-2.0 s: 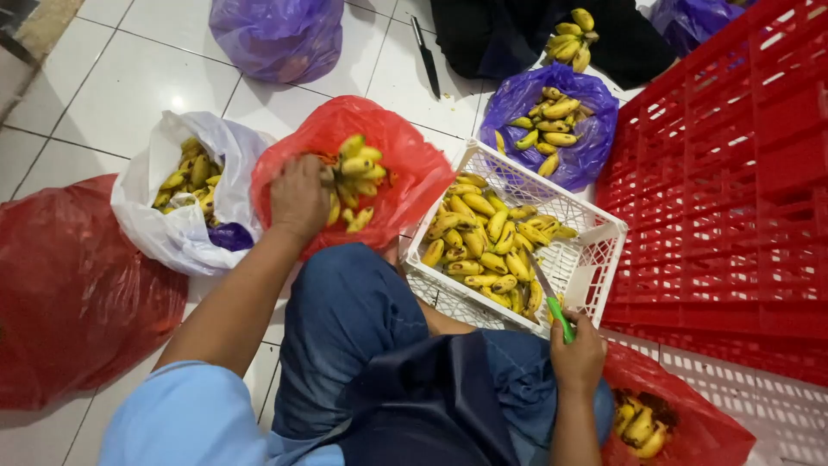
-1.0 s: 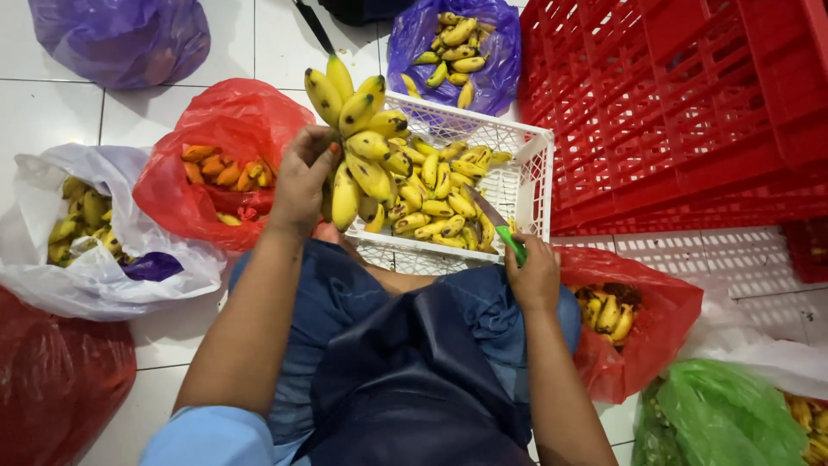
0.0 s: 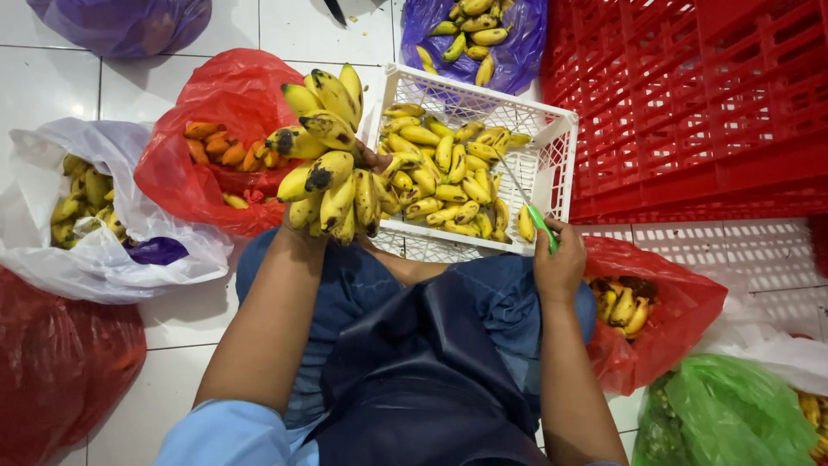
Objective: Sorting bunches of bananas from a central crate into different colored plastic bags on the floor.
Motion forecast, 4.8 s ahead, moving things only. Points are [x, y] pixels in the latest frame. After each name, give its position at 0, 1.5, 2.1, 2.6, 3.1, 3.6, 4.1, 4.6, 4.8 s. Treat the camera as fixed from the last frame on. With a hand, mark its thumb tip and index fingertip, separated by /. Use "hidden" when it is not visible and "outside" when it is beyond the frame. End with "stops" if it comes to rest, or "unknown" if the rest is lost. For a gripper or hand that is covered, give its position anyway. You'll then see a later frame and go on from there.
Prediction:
bunch of small yellow bananas: [330, 155] [367, 139] [371, 133] [330, 112] [323, 112] [356, 112] [349, 136] [345, 136] [329, 130]
green-handled knife: [529, 207] [537, 210] [531, 197] [519, 210] [508, 209] stops
left hand: [330, 160]/[356, 148] [352, 163]/[337, 137] [363, 167]/[349, 138] [329, 137]/[311, 128] [323, 133]/[301, 126] [356, 156]/[332, 119] [353, 165]/[349, 145] [353, 161]/[339, 142] [357, 160]/[334, 136]
right hand: [538, 233]/[546, 223] [545, 229]/[548, 220] [539, 229]/[547, 215] [520, 238]/[526, 221] [425, 198]/[433, 175] [388, 162]/[419, 119] [383, 166]/[409, 100] [433, 144]/[413, 153] [363, 138]/[370, 96]

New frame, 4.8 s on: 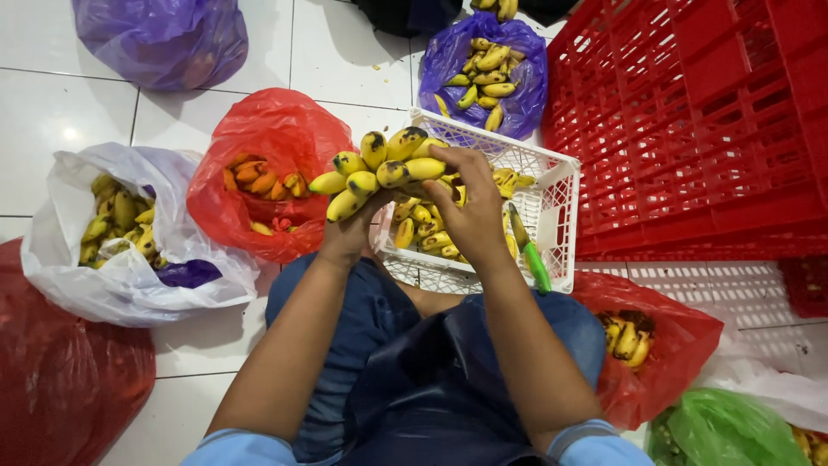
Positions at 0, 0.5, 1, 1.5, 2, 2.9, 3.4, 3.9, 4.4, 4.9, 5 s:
bunch of small yellow bananas: [382, 171] [373, 166] [372, 163] [369, 161] [375, 163] [369, 161] [354, 159] stops
single small yellow banana: hidden hidden hidden hidden hidden [414, 176] [396, 183] [384, 196] [378, 194] [398, 166] [400, 168]
left hand: [398, 198]/[376, 175] [393, 195]/[389, 181] [393, 188]/[383, 177] [388, 186]/[373, 170] [392, 197]/[382, 180] [370, 192]/[357, 172] [366, 183]/[351, 169] [368, 181]/[352, 164] [367, 181]/[347, 159] [377, 185]/[371, 182] [372, 186]/[367, 183]
right hand: [422, 181]/[432, 145] [400, 194]/[415, 164] [399, 198]/[417, 174] [392, 199]/[411, 177] [404, 184]/[414, 157] [472, 184]/[470, 172] [391, 203]/[405, 171] [375, 214]/[390, 193] [372, 219]/[379, 200] [395, 182]/[397, 149] [397, 180]/[400, 152]

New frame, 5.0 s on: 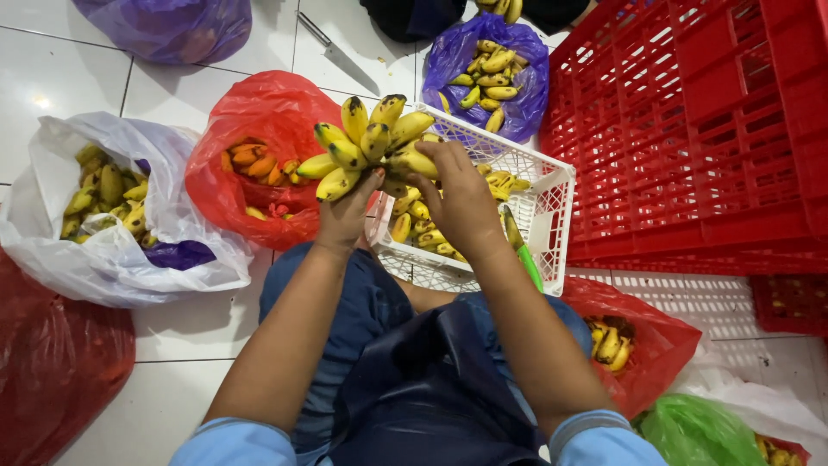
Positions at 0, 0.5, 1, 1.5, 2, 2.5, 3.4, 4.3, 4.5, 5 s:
bunch of small yellow bananas: [367, 146] [371, 148] [372, 154] [373, 150] [330, 132] [376, 149] [368, 148] [361, 142] [342, 135] [346, 139]
single small yellow banana: [414, 163] [415, 172] [407, 190] [394, 196] [455, 222] hidden hidden hidden hidden hidden
single bruised yellow banana: hidden hidden hidden hidden hidden hidden [397, 190] [403, 183] [425, 187] [466, 216]
left hand: [382, 180]/[378, 176] [386, 178]/[376, 163] [381, 174]/[372, 162] [379, 182]/[367, 158] [338, 154]/[324, 139] [377, 179]/[370, 163] [375, 177]/[375, 169] [371, 173]/[365, 165] [347, 152]/[340, 144] [342, 155]/[343, 154]
right hand: [412, 176]/[418, 148] [411, 171]/[425, 174] [422, 170]/[402, 198] [418, 192]/[383, 201] [458, 225]/[465, 224] [429, 182]/[451, 149] [380, 208]/[401, 198] [412, 176]/[405, 185] [437, 177]/[423, 176] [475, 215]/[474, 205]

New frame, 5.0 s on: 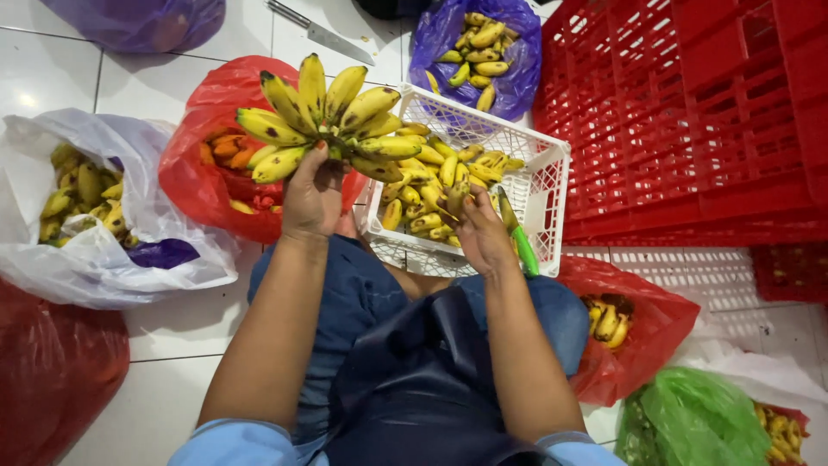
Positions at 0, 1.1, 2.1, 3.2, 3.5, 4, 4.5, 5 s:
bunch of small yellow bananas: [325, 124] [322, 126] [322, 123] [372, 134] [368, 144] stops
single bruised yellow banana: [457, 198] [467, 210] [507, 190] [622, 310] [644, 333] [639, 327] [637, 329] [659, 331]
left hand: [322, 143]/[323, 141] [320, 144]/[324, 148] [320, 140]/[321, 150] [339, 145]/[348, 132] [330, 149]/[345, 134] [316, 149]/[331, 139] [320, 150]/[335, 139] [328, 150]/[340, 137]
right hand: [466, 197]/[465, 186] [472, 199]/[458, 184] [528, 170]/[495, 174] [687, 299]/[678, 287] [641, 328]/[642, 329] [616, 329]/[620, 330] [627, 335]/[639, 338] [659, 340]/[660, 334]

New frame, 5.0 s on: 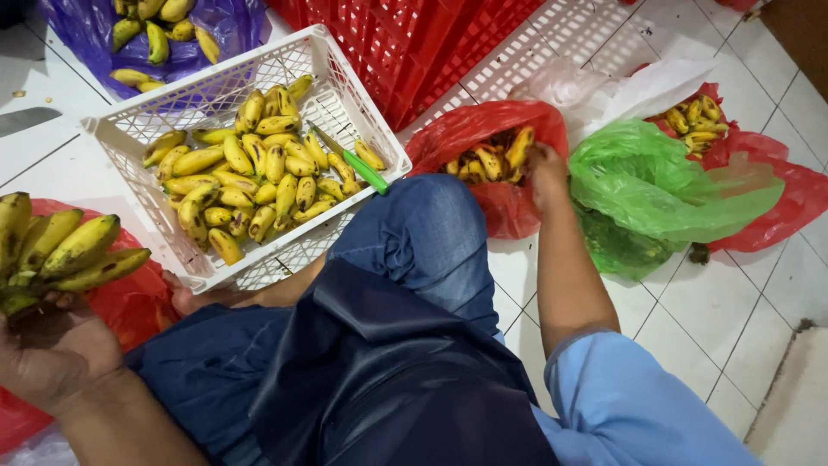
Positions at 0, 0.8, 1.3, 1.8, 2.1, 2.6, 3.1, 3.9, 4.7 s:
bunch of small yellow bananas: [47, 255] [53, 254] [54, 255] [50, 253] [46, 253] [48, 250] [46, 253] outside outside
single bruised yellow banana: [520, 146] [519, 149] [522, 145] [515, 165] [510, 160] [519, 155] [520, 160] [489, 179] [489, 179]
left hand: outside/[6, 278] [0, 309]/[14, 280] [1, 307]/[17, 273] [1, 308]/[12, 271] outside outside/[7, 277] outside/[5, 280] outside/[5, 295] [68, 301]/[53, 272]
right hand: [530, 151]/[530, 143] [529, 146]/[511, 131] [516, 154]/[519, 140] [529, 150]/[523, 147] [522, 166]/[518, 144] [532, 163]/[521, 154] [530, 172]/[531, 160] [380, 151]/[366, 147] [88, 283]/[72, 247]

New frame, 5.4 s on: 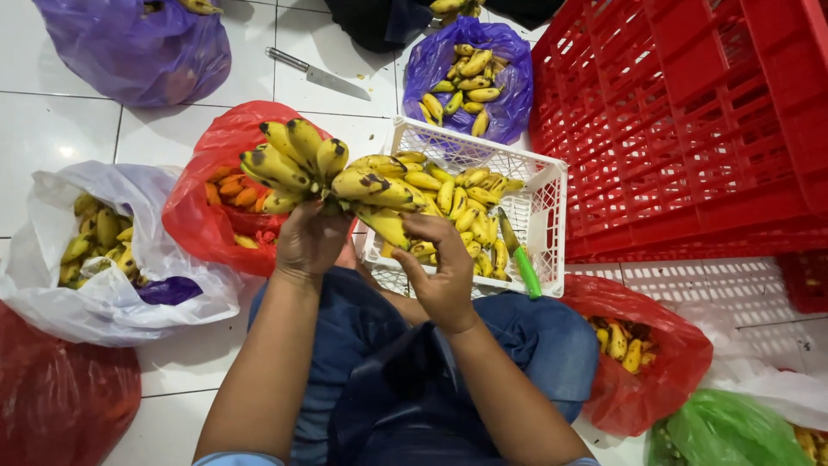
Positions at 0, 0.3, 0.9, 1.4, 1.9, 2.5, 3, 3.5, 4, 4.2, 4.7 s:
bunch of small yellow bananas: [330, 179] [321, 176] [326, 170] [333, 174] [328, 178] [314, 176] [316, 172] [337, 172] [325, 171] [320, 173] [310, 172]
green-handled knife: [517, 251] [517, 251] [517, 251] [517, 251] [517, 251] [516, 248] [512, 250] [486, 253] stops
left hand: [320, 204]/[320, 178] [312, 194]/[318, 173] [316, 190]/[327, 181] [321, 187]/[332, 186] [318, 180]/[323, 188] [310, 177]/[314, 186] [319, 184]/[315, 184] [348, 197]/[328, 179] [348, 197]/[329, 178] [341, 190]/[319, 175] [340, 193]/[312, 177]
right hand: [390, 249]/[404, 222] [426, 231]/[424, 224] [398, 227]/[391, 219] [402, 221]/[398, 213] [455, 233]/[458, 227] [521, 270]/[527, 257] [529, 268]/[527, 259] [444, 221]/[447, 220] [341, 192]/[344, 157] [345, 192]/[345, 161] [310, 210]/[301, 189]

